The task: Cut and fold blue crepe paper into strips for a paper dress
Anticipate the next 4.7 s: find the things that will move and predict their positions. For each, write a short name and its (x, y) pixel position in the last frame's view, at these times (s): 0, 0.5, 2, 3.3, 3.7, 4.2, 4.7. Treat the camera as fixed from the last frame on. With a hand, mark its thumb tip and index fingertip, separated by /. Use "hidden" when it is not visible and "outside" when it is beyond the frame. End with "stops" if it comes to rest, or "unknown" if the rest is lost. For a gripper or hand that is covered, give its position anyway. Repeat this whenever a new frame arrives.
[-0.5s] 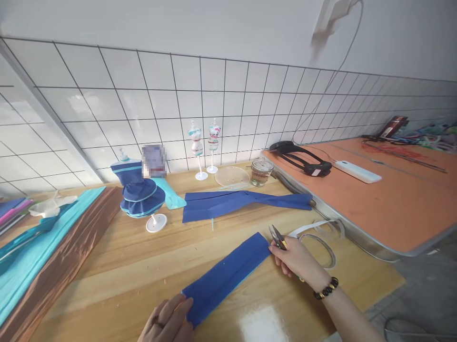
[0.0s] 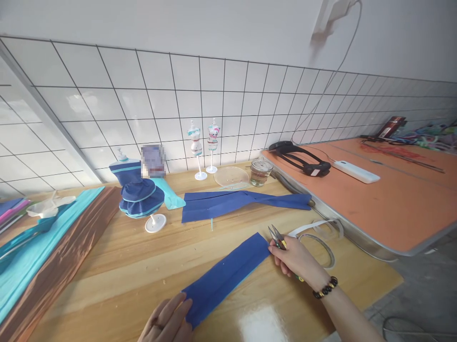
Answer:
blue crepe paper strip with turquoise edge: (227, 276) (229, 275) (229, 273) (231, 273) (231, 274) (232, 271) (231, 264)
black and yellow thread snips: (281, 243) (282, 242) (211, 341) (214, 323) (209, 317) (211, 314) (241, 286)
right hand: (269, 248)/(272, 248) (270, 247)/(272, 246) outside/(208, 334) (210, 330)/(205, 319) (212, 317)/(204, 319) (209, 313)/(205, 319) (215, 293)/(224, 299)

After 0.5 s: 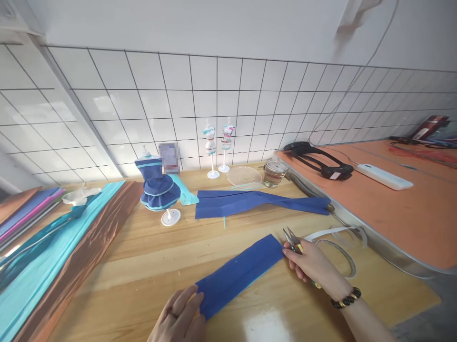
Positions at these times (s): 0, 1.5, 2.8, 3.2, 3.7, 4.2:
blue crepe paper strip with turquoise edge: (241, 273) (242, 271) (243, 271) (244, 271) (245, 269) (246, 261)
black and yellow thread snips: (296, 245) (224, 334) (226, 316) (221, 311) (223, 308) (256, 284)
left hand: (188, 315)/(197, 325) (184, 321)/(195, 326) (204, 330)/(203, 333) (198, 312)/(202, 321) (189, 306)/(200, 313) (220, 303)/(214, 251)
right hand: (284, 249)/(285, 249) (214, 338)/(220, 327) (222, 323)/(217, 312) (223, 311)/(216, 312) (221, 307)/(218, 312) (231, 287)/(239, 294)

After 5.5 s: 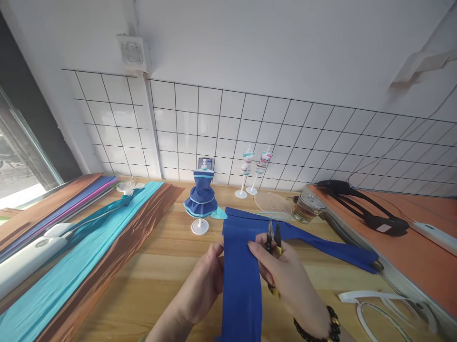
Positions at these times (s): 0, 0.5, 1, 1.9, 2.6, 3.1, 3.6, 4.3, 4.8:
blue crepe paper strip with turquoise edge: (241, 283) (239, 269) (241, 270) (240, 279) (232, 284) (221, 293) (214, 290) stops
black and yellow thread snips: (274, 249) (271, 235) (268, 236) (271, 236) (262, 241) (246, 252) (239, 244) (238, 247) (238, 249)
left hand: (217, 244)/(242, 247) (248, 284)/(248, 273) (246, 278)/(251, 284) (253, 287)/(247, 292) (242, 270)/(244, 276) (231, 253)/(237, 249) (223, 248)/(225, 253) (224, 250)/(225, 252) (227, 253)/(228, 257)
right hand: (250, 240)/(255, 248) (256, 225)/(259, 232) (257, 227)/(258, 233) (261, 227)/(259, 227) (249, 231)/(251, 236) (228, 251)/(231, 254) (239, 248)/(232, 239) (240, 253)/(232, 237) (240, 255)/(232, 241)

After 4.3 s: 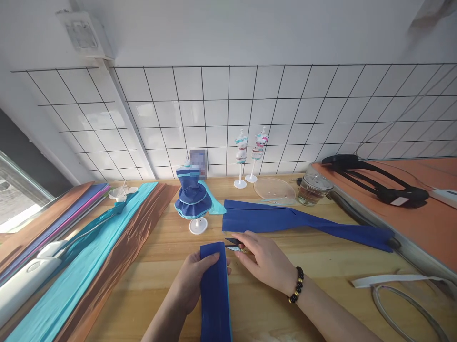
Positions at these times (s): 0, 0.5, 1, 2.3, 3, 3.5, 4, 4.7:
left hand: (221, 252)/(224, 253) (225, 255)/(227, 258) (224, 254)/(226, 258) (217, 244)/(225, 252) (224, 254)/(227, 258) (213, 244)/(217, 253) stops
right hand: (240, 252)/(230, 236) (241, 254)/(231, 240) (240, 257)/(230, 243) (240, 259)/(228, 245) (241, 259)/(229, 244) (240, 256)/(230, 240) (240, 251)/(230, 235) (221, 268)/(226, 261)

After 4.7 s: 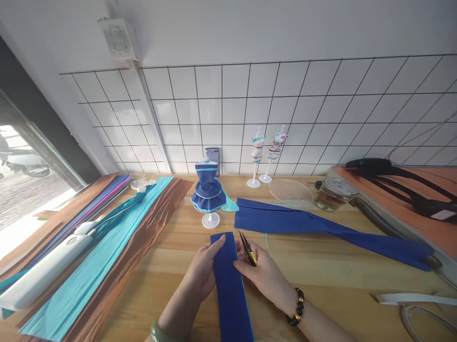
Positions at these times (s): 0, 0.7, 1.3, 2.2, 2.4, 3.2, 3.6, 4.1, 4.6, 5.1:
blue crepe paper strip with turquoise edge: (231, 292) (237, 287) (218, 285) (204, 288) (205, 283) (216, 281) (218, 282) (215, 282) (213, 284) (213, 289)
black and yellow thread snips: (248, 251) (255, 252) (255, 248) (256, 241) (252, 240) (245, 244) (240, 246) (239, 249) stops
left hand: (227, 236)/(237, 242) (231, 245)/(242, 239) (210, 231)/(211, 234) (209, 239)/(218, 240) (213, 237)/(221, 239) (224, 246)/(231, 244) (230, 259)/(236, 246) (226, 267)/(232, 252) (222, 272)/(229, 254) (228, 269)/(235, 257)
right hand: (234, 261)/(238, 256) (240, 255)/(243, 255) (239, 247)/(243, 254) (254, 247)/(244, 232) (254, 248)/(243, 229) (249, 252)/(239, 235) (246, 255)/(236, 239) (248, 261)/(238, 242) (249, 262)/(236, 249) (243, 259)/(233, 244)

